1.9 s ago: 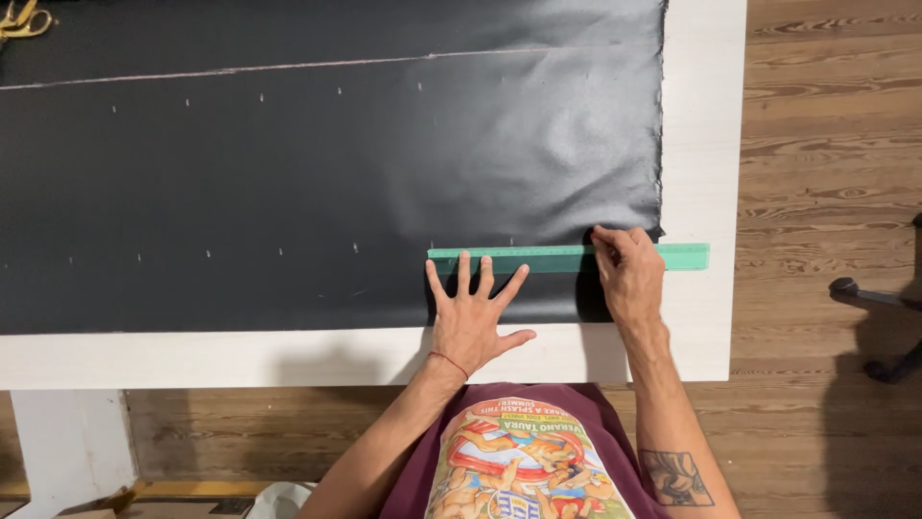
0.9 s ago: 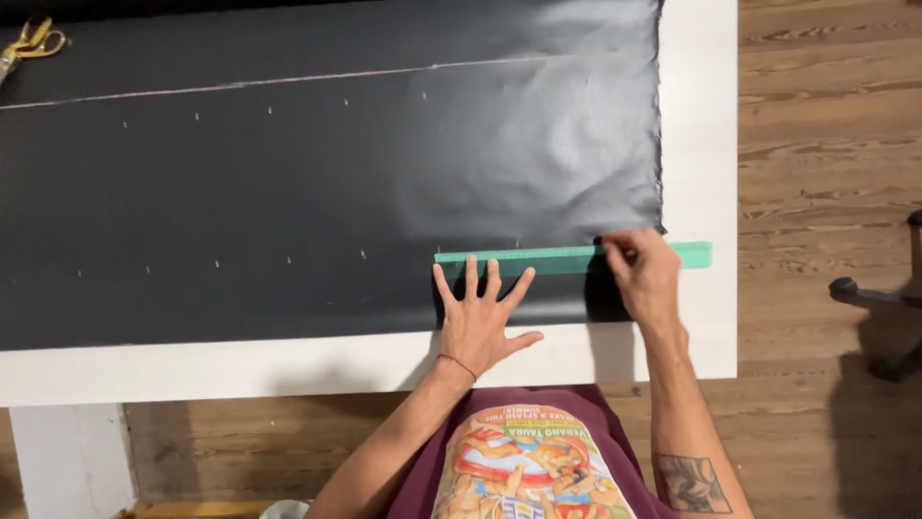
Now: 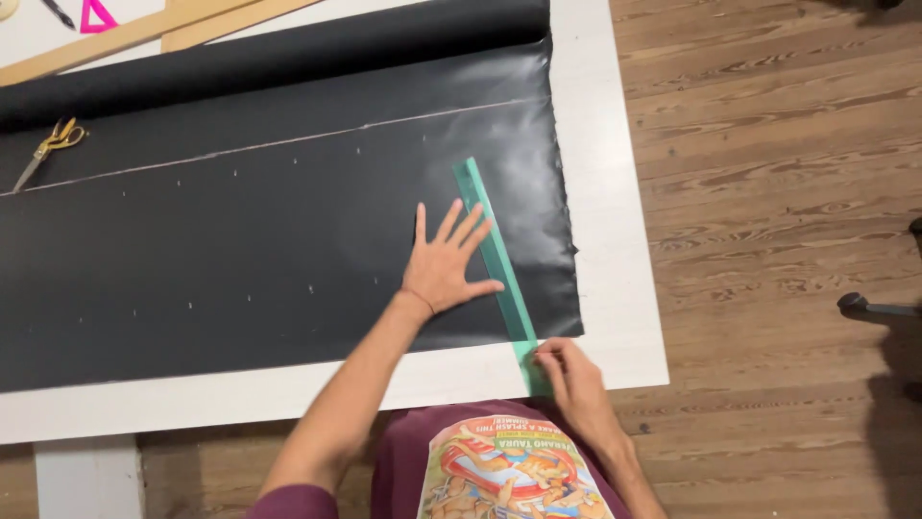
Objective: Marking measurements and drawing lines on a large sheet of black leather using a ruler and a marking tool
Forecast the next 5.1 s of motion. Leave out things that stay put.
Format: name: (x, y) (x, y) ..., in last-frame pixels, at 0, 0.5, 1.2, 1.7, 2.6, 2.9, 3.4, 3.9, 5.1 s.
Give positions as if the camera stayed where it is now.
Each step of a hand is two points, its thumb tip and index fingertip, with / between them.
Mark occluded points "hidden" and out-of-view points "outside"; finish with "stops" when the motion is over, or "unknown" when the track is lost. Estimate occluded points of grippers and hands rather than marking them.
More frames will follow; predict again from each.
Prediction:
green transparent ruler: (503, 277) (500, 229) (497, 216) (496, 216) (495, 215) (493, 214) (493, 211) (494, 215) (406, 251)
small red marking chalk: (584, 322) (561, 346) (558, 321) (552, 311) (547, 183) (509, 106) (505, 97) hidden (559, 349)
left hand: (505, 289)/(492, 219) (495, 232)/(490, 146) (503, 237)/(494, 143) (503, 236)/(493, 143) (503, 235)/(496, 146) (502, 235)/(495, 145) (503, 234)/(495, 144) (502, 237)/(496, 147) (409, 270)/(396, 180)
right hand: (544, 355)/(536, 356) (566, 347)/(558, 350) (558, 327)/(556, 321) (554, 314)/(552, 311) (546, 184)/(552, 180) (508, 108)/(511, 101) (502, 98)/(505, 93) (504, 129)/(504, 128) (562, 353)/(560, 347)

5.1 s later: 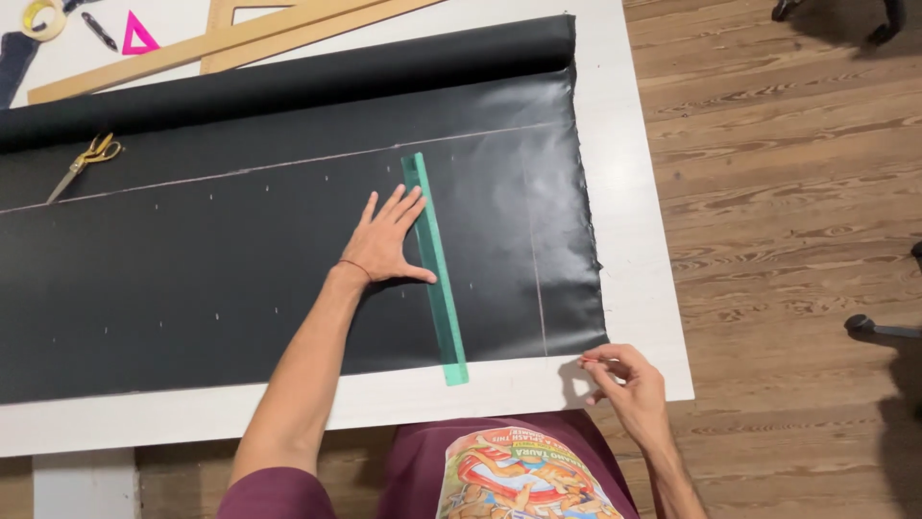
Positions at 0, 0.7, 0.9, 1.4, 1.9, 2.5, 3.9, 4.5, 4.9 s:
green transparent ruler: (434, 265) (449, 253) (449, 253) (446, 251) (447, 251) (446, 247) (440, 245) (434, 261) (382, 279)
small red marking chalk: (586, 362) (546, 350) (543, 348) (537, 343) (516, 326) (487, 191) hidden (538, 342) (568, 348)
left hand: (436, 284)/(425, 197) (449, 271)/(442, 184) (448, 271)/(443, 184) (446, 270)/(441, 181) (449, 271)/(444, 183) (450, 268)/(444, 179) (447, 268)/(441, 179) (432, 279)/(428, 188) (376, 298)/(356, 211)
right hand: (589, 366)/(586, 360) (548, 357)/(546, 344) (545, 355)/(545, 343) (538, 349)/(537, 337) (516, 329)/(517, 316) (484, 189)/(489, 182) (469, 283)/(474, 285) (536, 344)/(544, 337) (571, 352)/(571, 342)

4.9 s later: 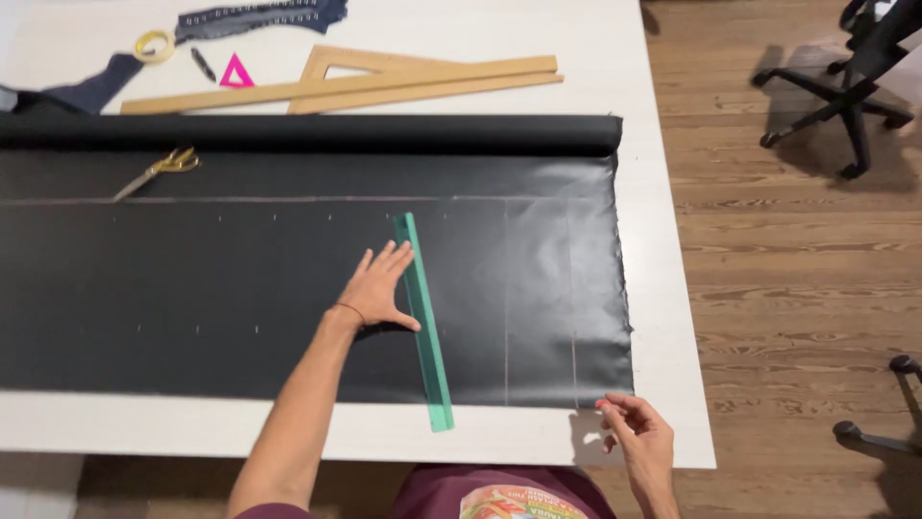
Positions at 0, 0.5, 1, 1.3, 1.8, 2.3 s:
green transparent ruler: (422, 317) (418, 314) (418, 320) (409, 318) (357, 291) (340, 287)
small red marking chalk: (602, 404) (572, 407) (615, 379) (595, 373) (588, 280) (570, 213)
large black leather sheet: (277, 264) (277, 264) (277, 264) (272, 260) (252, 258) (242, 261)
left hand: (418, 333)/(413, 250) (417, 332)/(419, 247) (416, 327)/(426, 259) (418, 380)/(427, 337) (359, 380)/(352, 362) (426, 358)/(420, 320)
right hand: (605, 408)/(604, 399) (572, 410)/(575, 403) (618, 377)/(626, 379) (595, 375)/(600, 371) (585, 278)/(588, 277) (570, 213)/(574, 213)

